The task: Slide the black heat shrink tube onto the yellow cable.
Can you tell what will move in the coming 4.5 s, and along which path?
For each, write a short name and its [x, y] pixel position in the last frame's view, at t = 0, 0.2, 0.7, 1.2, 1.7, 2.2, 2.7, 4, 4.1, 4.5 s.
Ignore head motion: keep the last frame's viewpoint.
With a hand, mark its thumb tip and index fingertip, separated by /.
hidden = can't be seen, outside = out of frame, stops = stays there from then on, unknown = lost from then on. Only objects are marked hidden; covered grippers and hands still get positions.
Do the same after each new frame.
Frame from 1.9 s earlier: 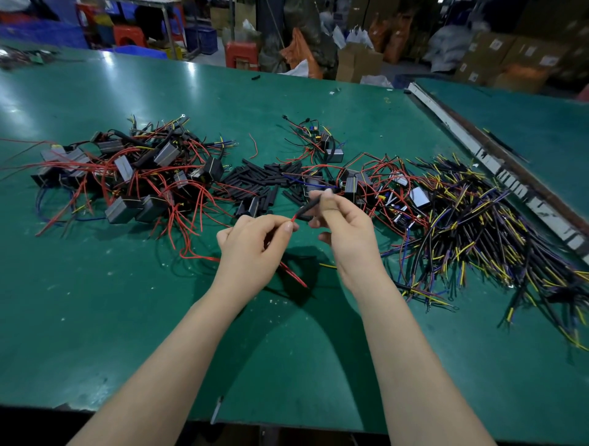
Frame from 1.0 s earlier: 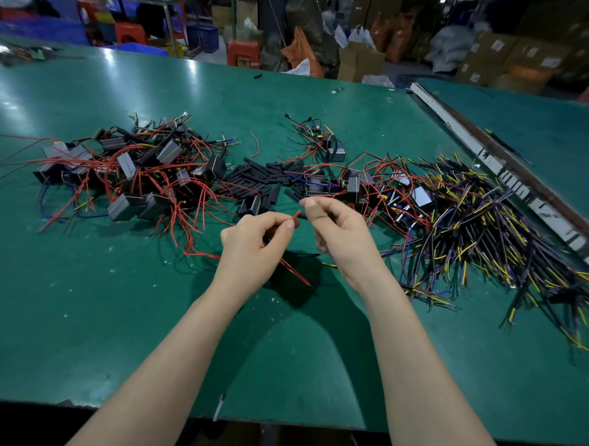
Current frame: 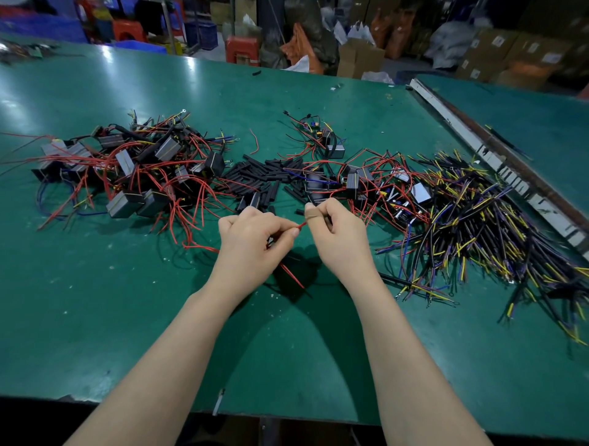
small black module with red and black wires: [283, 265] [282, 264] [282, 262] [287, 261] [290, 258] [288, 256] [273, 239] [290, 248] [292, 250] [287, 244]
black heat shrink tube: [328, 221] [331, 222] [339, 224] [341, 200] [340, 201] [316, 212] [306, 218] [288, 225] [294, 223] hidden
left hand: [297, 228]/[303, 230] [293, 223]/[298, 228] [288, 221]/[295, 226] [295, 224]/[301, 226] [294, 223]/[300, 225] [297, 225]/[300, 225] [299, 233]/[287, 215] [289, 228]/[283, 235] [291, 231]/[284, 241] [303, 245]/[301, 221]
right hand: [309, 204]/[314, 224] [312, 193]/[305, 216] [343, 183]/[340, 176] [364, 183]/[365, 183] [360, 183]/[361, 185] [342, 185]/[341, 185] [320, 194]/[324, 191] [305, 195]/[288, 203] [316, 193]/[299, 198] [297, 201]/[284, 208]

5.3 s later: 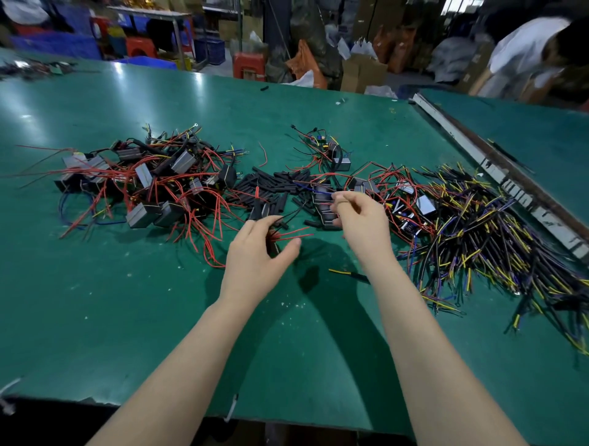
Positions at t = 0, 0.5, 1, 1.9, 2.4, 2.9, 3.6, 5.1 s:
small black module with red and black wires: [273, 243] [287, 239] [284, 236] [293, 245] [292, 253] [289, 253] [290, 258] [294, 270]
black heat shrink tube: hidden [264, 210] [262, 209] [275, 210] [278, 213] [273, 213] [275, 211] [287, 223]
black heat shrink tube: hidden hidden hidden [335, 210] [335, 209] [316, 218] [306, 224] [310, 229]
left hand: [294, 237]/[281, 216] [277, 220]/[287, 227] [272, 222]/[288, 224] [288, 228]/[303, 236] [290, 231]/[304, 240] [288, 230]/[295, 230] [288, 232]/[296, 235] [302, 225]/[305, 213]
right hand: [338, 197]/[328, 197] [290, 202]/[283, 199] [283, 203]/[280, 199] [340, 200]/[357, 177] [336, 200]/[343, 191] [310, 214]/[324, 201] [321, 207]/[306, 209] [350, 230]/[355, 239]

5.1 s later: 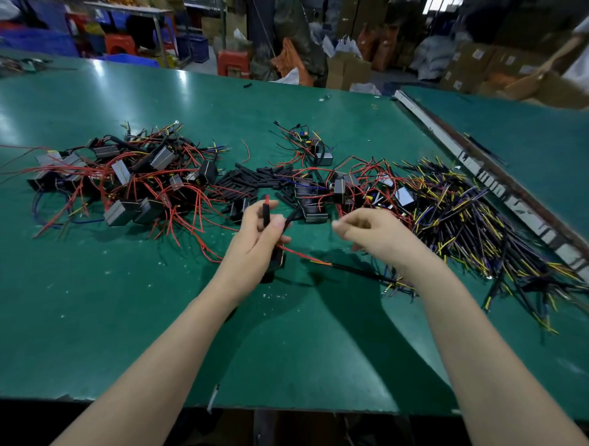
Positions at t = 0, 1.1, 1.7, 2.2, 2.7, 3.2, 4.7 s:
small black module with red and black wires: [274, 261] [282, 265] [259, 232] [253, 231] [290, 244] [253, 231] [284, 240]
black heat shrink tube: [266, 215] [280, 223] [291, 242] [287, 237] [278, 227] [284, 232] [286, 237]
black heat shrink tube: [289, 221] [309, 227] [312, 245] [308, 240] [303, 231] [309, 237] hidden
black cable with yellow and purple wires: [364, 273] [333, 217] [344, 224] [336, 242] [338, 233] [327, 220] [330, 238]
left hand: [280, 216]/[284, 205] [292, 225]/[302, 213] [306, 241]/[311, 236] [303, 231]/[301, 232] [293, 221]/[293, 226] [301, 227]/[302, 233] [309, 234]/[312, 238]
right hand: [329, 221]/[334, 230] [333, 213]/[334, 211] [334, 231]/[334, 226] [316, 244]/[313, 235] [322, 233]/[319, 233] [337, 231]/[317, 216] [314, 232]/[315, 234]

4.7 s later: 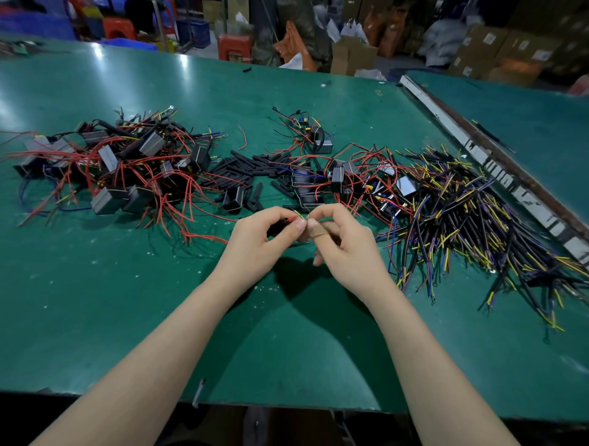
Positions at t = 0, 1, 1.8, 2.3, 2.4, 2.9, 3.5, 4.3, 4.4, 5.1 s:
small black module with red and black wires: [276, 230] [275, 227] [247, 220] [284, 243] [284, 242] [275, 229] [275, 228] [277, 252] [281, 251] [232, 254]
black heat shrink tube: hidden hidden [305, 237] [309, 236] [311, 236] [307, 237] [302, 238] [306, 254] [307, 250] [303, 253]
black cable with yellow and purple wires: [318, 227] [307, 223] [324, 213] [322, 209] [318, 209] [307, 212] [307, 212] [308, 219] [310, 214] [307, 218]
left hand: [303, 223]/[306, 228] [301, 217]/[300, 224] [299, 219]/[300, 226] [296, 218]/[309, 216] [295, 220]/[307, 216] [299, 214]/[306, 211] [293, 212]/[298, 215] [303, 227]/[306, 232] [303, 221]/[308, 227] [298, 216]/[296, 218]
right hand: [308, 222]/[308, 224] [305, 222]/[304, 224] [327, 209]/[331, 204] [324, 210]/[317, 200] [319, 211]/[314, 202] [312, 212]/[307, 204] [310, 212]/[305, 208] [312, 218]/[311, 217] [313, 216]/[315, 214] [305, 220]/[306, 224]

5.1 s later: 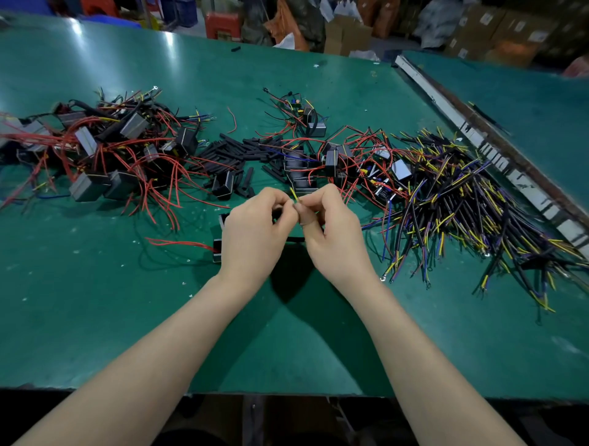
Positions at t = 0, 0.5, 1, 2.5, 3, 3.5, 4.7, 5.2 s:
small black module with red and black wires: [222, 241] [223, 222] [277, 215] [266, 223] [266, 224] [271, 223] [273, 235] [274, 236]
black heat shrink tube: hidden hidden [275, 211] [269, 213] [266, 224] [274, 217] hidden hidden
black cable with yellow and purple wires: [299, 203] [299, 210] [312, 198] [304, 200] [311, 193] [312, 190] [315, 211] [301, 202]
left hand: [290, 201]/[288, 203] [294, 217]/[296, 226] [288, 234]/[287, 228] [291, 205]/[281, 208] [297, 203]/[273, 221] [299, 205]/[293, 203] [291, 198]/[291, 172] [290, 195]/[295, 191]
right hand: [297, 205]/[298, 209] [305, 207]/[298, 206] [313, 198]/[310, 193] [305, 201]/[301, 203] [311, 195]/[309, 200] [313, 190]/[309, 195] [315, 199]/[308, 182] [302, 204]/[296, 202]

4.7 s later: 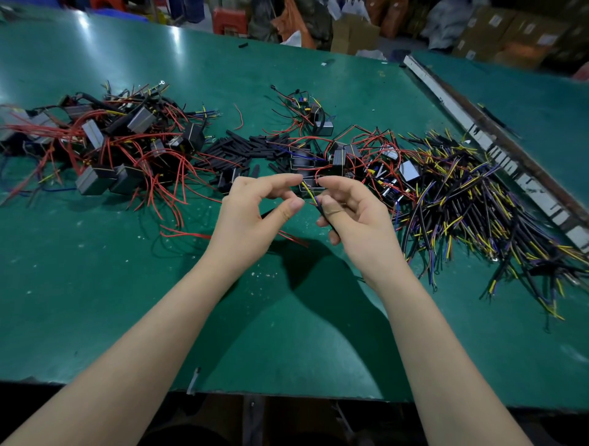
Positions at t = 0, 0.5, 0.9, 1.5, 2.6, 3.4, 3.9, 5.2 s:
small black module with red and black wires: [281, 235] [282, 235] [219, 235] [219, 219] [215, 217] [220, 216] [278, 221] [276, 216]
black cable with yellow and purple wires: [324, 211] [310, 202] [319, 212] [331, 226] [318, 219] [328, 224] [334, 221] [316, 216]
left hand: [300, 197]/[301, 171] [300, 195]/[304, 191] [296, 207]/[294, 206] [293, 222]/[296, 222] [291, 205]/[283, 211] [300, 216]/[303, 217] [299, 201]/[301, 203] [295, 196]/[293, 196]
right hand: [324, 199]/[318, 182] [310, 203]/[305, 202] [318, 207]/[315, 205] [307, 220]/[303, 222] [310, 209]/[311, 211] [309, 215]/[302, 217] [314, 207]/[312, 206] [313, 194]/[316, 198]

